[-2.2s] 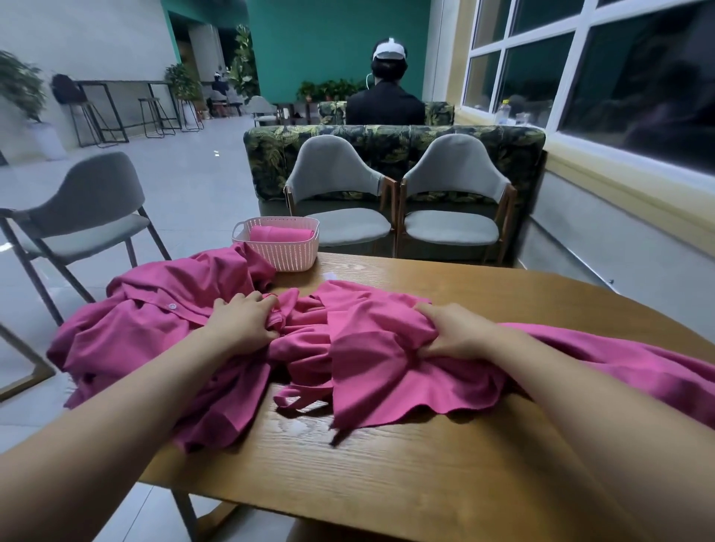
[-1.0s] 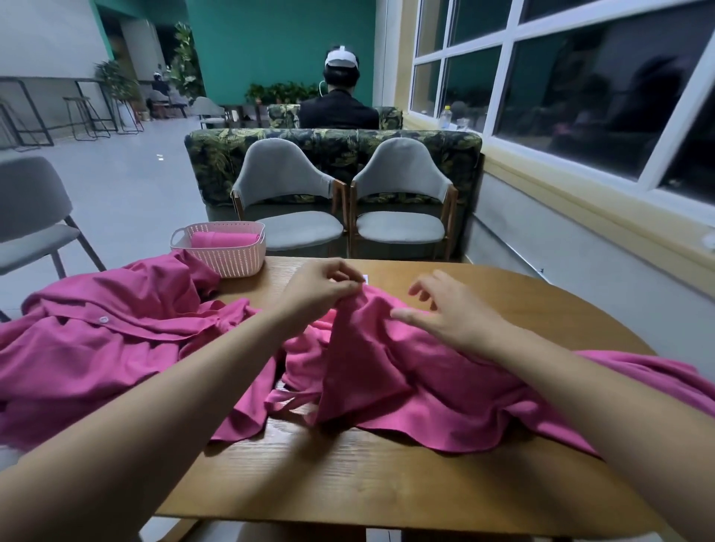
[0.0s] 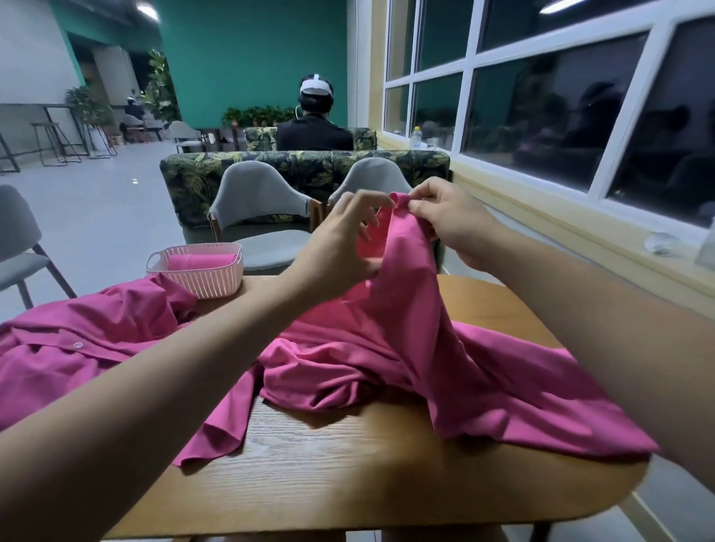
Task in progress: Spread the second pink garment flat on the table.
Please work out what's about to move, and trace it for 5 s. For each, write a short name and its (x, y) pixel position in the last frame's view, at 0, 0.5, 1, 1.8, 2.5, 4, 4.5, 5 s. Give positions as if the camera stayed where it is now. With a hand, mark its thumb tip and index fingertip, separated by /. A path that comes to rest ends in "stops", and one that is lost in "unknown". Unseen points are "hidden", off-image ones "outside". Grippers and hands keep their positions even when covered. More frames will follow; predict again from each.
pink garment with white tag: (408, 341) (408, 344) (407, 332) (382, 324) (404, 335) (380, 328) (377, 326) (367, 342)
left hand: (385, 261)/(390, 211) (382, 240)/(383, 244) (400, 210)/(384, 223) (333, 170)/(334, 166) (364, 212)/(369, 205) (319, 239)/(320, 243) (336, 219)/(322, 183) (330, 276)/(327, 262)
right hand: (410, 206)/(405, 207) (398, 204)/(399, 230) (428, 229)/(421, 235) (449, 302)/(455, 300) (477, 249)/(479, 266) (487, 254)/(493, 253) (450, 233)/(480, 215) (413, 304)/(424, 285)

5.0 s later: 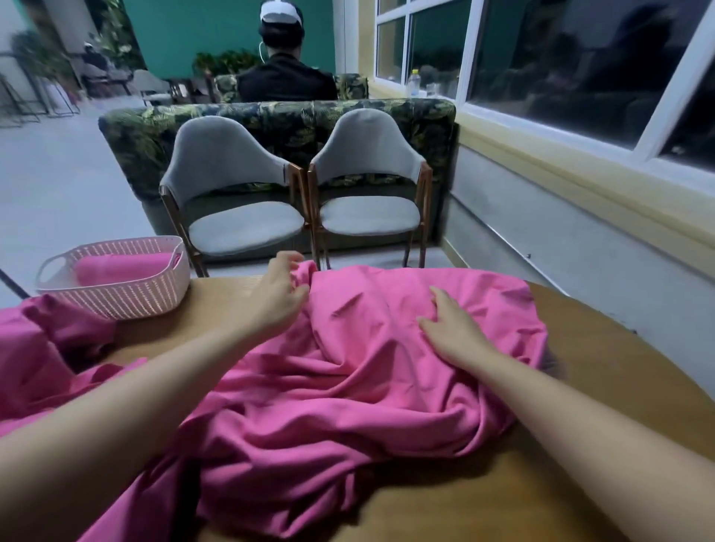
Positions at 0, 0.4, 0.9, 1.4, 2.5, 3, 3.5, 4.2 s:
pink garment with white tag: (357, 374) (355, 377) (360, 364) (349, 402) (326, 385) (304, 361) stops
left hand: (305, 284)/(300, 263) (296, 313)/(292, 299) (272, 307)/(269, 293) (321, 369)/(319, 350) (288, 341)/(275, 322) (270, 307)/(243, 298) (343, 339)/(341, 323) (338, 338)/(338, 327)
right hand: (421, 319)/(434, 289) (428, 311)/(436, 296) (459, 292)/(454, 291) (396, 388)/(412, 393) (392, 342)/(403, 325) (437, 309)/(445, 298) (448, 304)/(450, 313) (447, 297)/(446, 302)

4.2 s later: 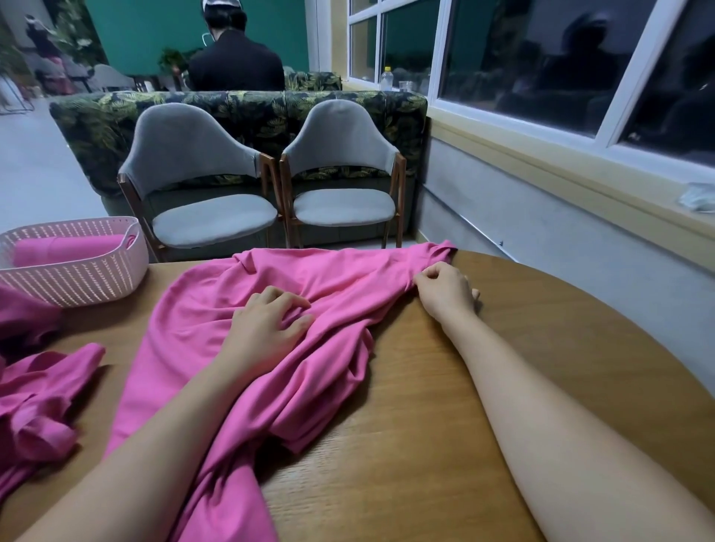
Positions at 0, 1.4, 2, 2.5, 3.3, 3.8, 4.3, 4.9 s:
pink garment with white tag: (274, 341) (271, 341) (272, 339) (282, 347) (293, 357) (295, 358) (326, 370) (318, 374)
left hand: (309, 314)/(310, 306) (288, 306)/(288, 297) (289, 305)/(289, 297) (268, 312)/(263, 300) (260, 303)/(251, 308) (344, 378)/(335, 361) (335, 389)/(324, 379) (325, 414)/(322, 409)
right hand: (422, 273)/(421, 279) (412, 266)/(411, 272) (434, 268)/(423, 276) (519, 285)/(520, 283) (497, 277)/(486, 277) (489, 320)/(500, 339) (603, 292)/(603, 304) (548, 373)/(537, 364)

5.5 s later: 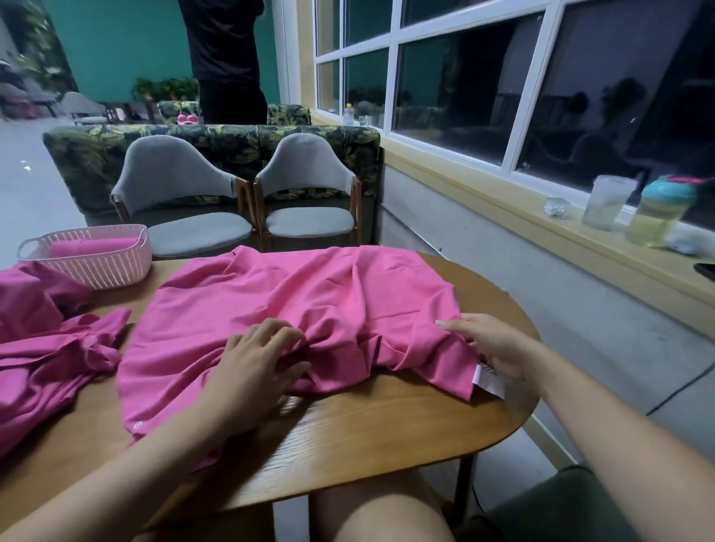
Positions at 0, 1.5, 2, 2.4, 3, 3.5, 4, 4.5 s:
pink garment with white tag: (302, 318) (298, 313) (298, 315) (298, 317) (304, 325) (315, 318) (328, 331) (331, 327)
left hand: (306, 366)/(302, 341) (265, 376)/(261, 355) (248, 345)/(243, 347) (257, 362)/(248, 339) (262, 384)/(269, 369) (272, 383)/(279, 348) (289, 391)/(299, 370) (245, 395)/(244, 356)
right hand: (436, 325)/(433, 330) (417, 343)/(409, 342) (433, 328)/(427, 326) (398, 356)/(403, 348) (414, 348)/(433, 359) (418, 333)/(420, 311) (453, 339)/(457, 336) (385, 339)/(387, 315)

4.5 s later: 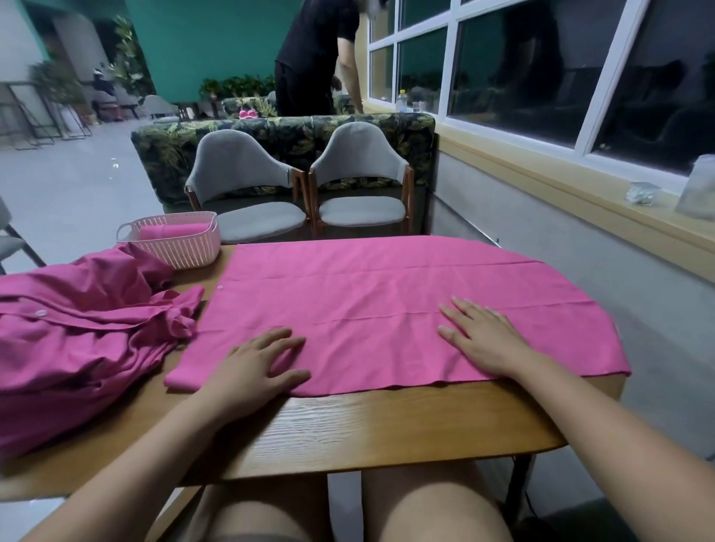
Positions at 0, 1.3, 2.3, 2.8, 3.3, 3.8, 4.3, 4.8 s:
pink garment with white tag: (385, 313) (387, 351) (385, 348) (389, 348) (386, 350) (386, 350) (386, 356) (388, 342)
left hand: (305, 371)/(302, 336) (291, 477)/(277, 409) (335, 467)/(342, 447) (241, 445)/(260, 426) (106, 467)/(121, 465) (283, 483)/(286, 419) (274, 478)/(292, 419) (213, 439)/(237, 413)
right hand: (441, 328)/(442, 305) (392, 401)/(387, 356) (391, 401)/(387, 356) (392, 401)/(387, 356) (392, 402)/(387, 356) (398, 399)/(393, 361) (435, 460)/(422, 402) (508, 415)/(471, 389)

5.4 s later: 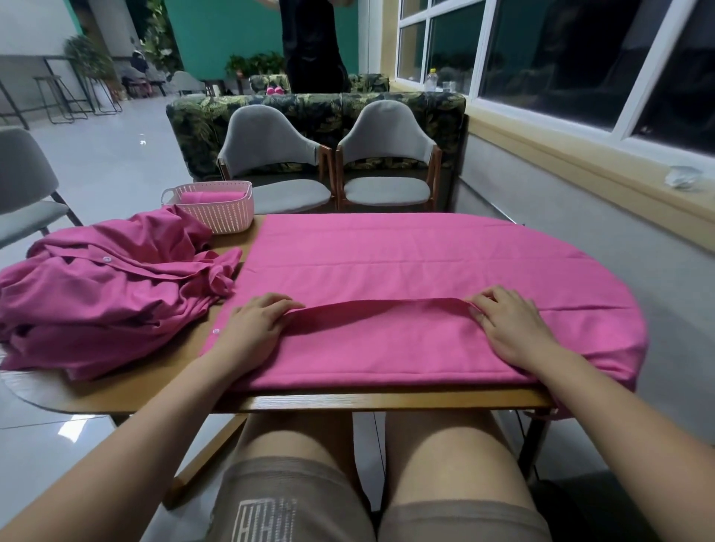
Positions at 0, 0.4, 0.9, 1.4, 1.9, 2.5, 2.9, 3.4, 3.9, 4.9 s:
pink garment with white tag: (419, 300) (422, 308) (418, 330) (424, 298) (422, 300) (409, 334) (416, 320) (419, 311) (410, 340) (420, 318)
left hand: (294, 310)/(302, 308) (288, 323)/(299, 320) (275, 363)/(286, 359) (293, 298)/(295, 296) (295, 301)/(301, 301) (276, 362)/(289, 354) (288, 295)/(297, 286) (296, 291)/(301, 288) (283, 339)/(294, 332) (296, 298)/(302, 290)
right hand: (474, 307)/(469, 304) (483, 321)/(477, 315) (504, 361)/(487, 353) (473, 290)/(466, 278) (476, 302)/(471, 292) (507, 365)/(492, 346) (486, 289)/(475, 281) (467, 293)/(465, 286) (494, 340)/(486, 328) (474, 292)/(471, 284)

